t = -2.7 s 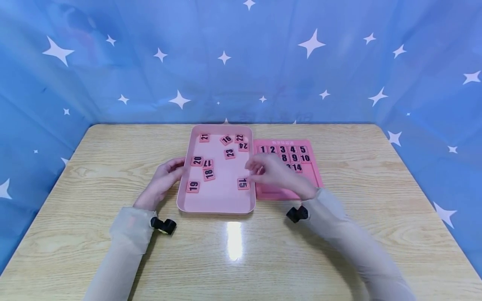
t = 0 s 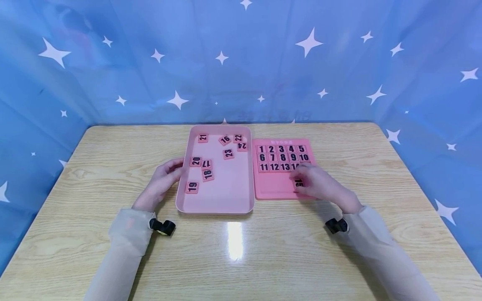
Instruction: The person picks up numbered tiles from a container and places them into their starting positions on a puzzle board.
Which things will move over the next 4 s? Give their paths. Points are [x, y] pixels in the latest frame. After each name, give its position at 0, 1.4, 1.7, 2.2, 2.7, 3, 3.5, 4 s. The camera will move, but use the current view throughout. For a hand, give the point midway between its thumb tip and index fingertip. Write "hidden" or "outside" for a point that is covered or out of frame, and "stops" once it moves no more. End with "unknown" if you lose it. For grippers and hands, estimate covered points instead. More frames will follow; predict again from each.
pink number 15 tile: [299, 182] [307, 167] stops
right hand: [300, 184] [319, 171] [319, 171] [278, 149] [233, 135] [230, 134] [229, 140] [226, 142]

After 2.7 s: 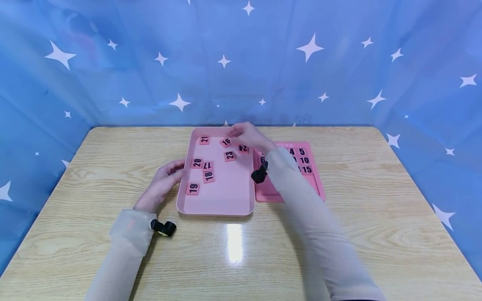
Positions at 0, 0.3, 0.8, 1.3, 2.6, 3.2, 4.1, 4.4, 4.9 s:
pink number 16 tile: [227, 142] [226, 141] [224, 142] [224, 143] [266, 171] [266, 180] stops
right hand: [234, 138] [232, 137] [230, 142] [227, 144] [273, 172] [275, 183] [257, 160] [224, 153] [209, 163]

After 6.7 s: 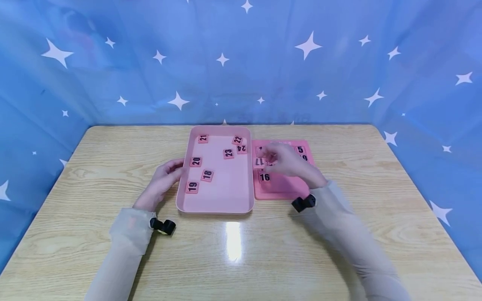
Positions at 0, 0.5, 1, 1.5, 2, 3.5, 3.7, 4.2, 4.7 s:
pink number 17 tile: [259, 161] [282, 182] [283, 182] [284, 182] [280, 182] [276, 177] stops
right hand: [267, 164] [291, 186] [290, 186] [290, 185] [290, 186] [253, 166] [229, 165] [212, 169] [212, 177]

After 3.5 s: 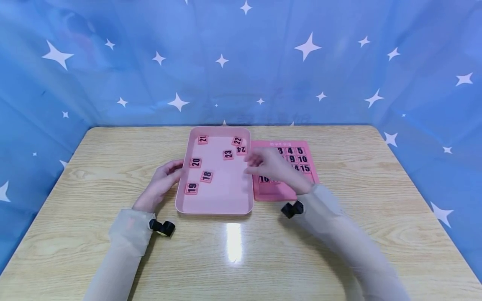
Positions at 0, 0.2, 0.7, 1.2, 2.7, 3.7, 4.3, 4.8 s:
pink number 18 tile: [206, 176] [206, 176] [206, 176] [206, 176] [264, 163] [288, 179] stops
right hand: [252, 167] [228, 167] [212, 170] [212, 178] [270, 168] [296, 185] [297, 184] [296, 180]

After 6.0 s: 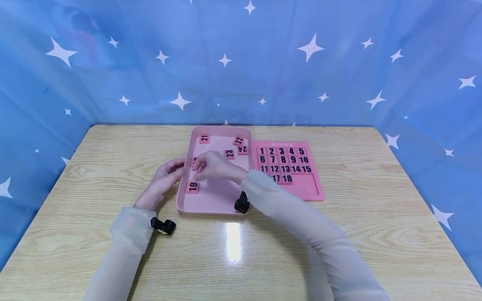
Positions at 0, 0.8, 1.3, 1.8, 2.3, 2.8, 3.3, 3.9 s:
pink number 19 tile: [193, 186] [193, 186] [203, 176] [233, 155] [279, 163] [303, 176] [299, 179] [298, 179]
right hand: [200, 177] [202, 187] [208, 180] [242, 158] [288, 166] [312, 180] stops

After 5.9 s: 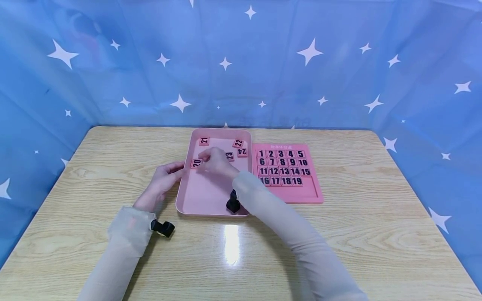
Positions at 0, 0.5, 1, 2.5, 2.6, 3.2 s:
pink number 20 tile: hidden hidden [210, 149] [310, 181] stops

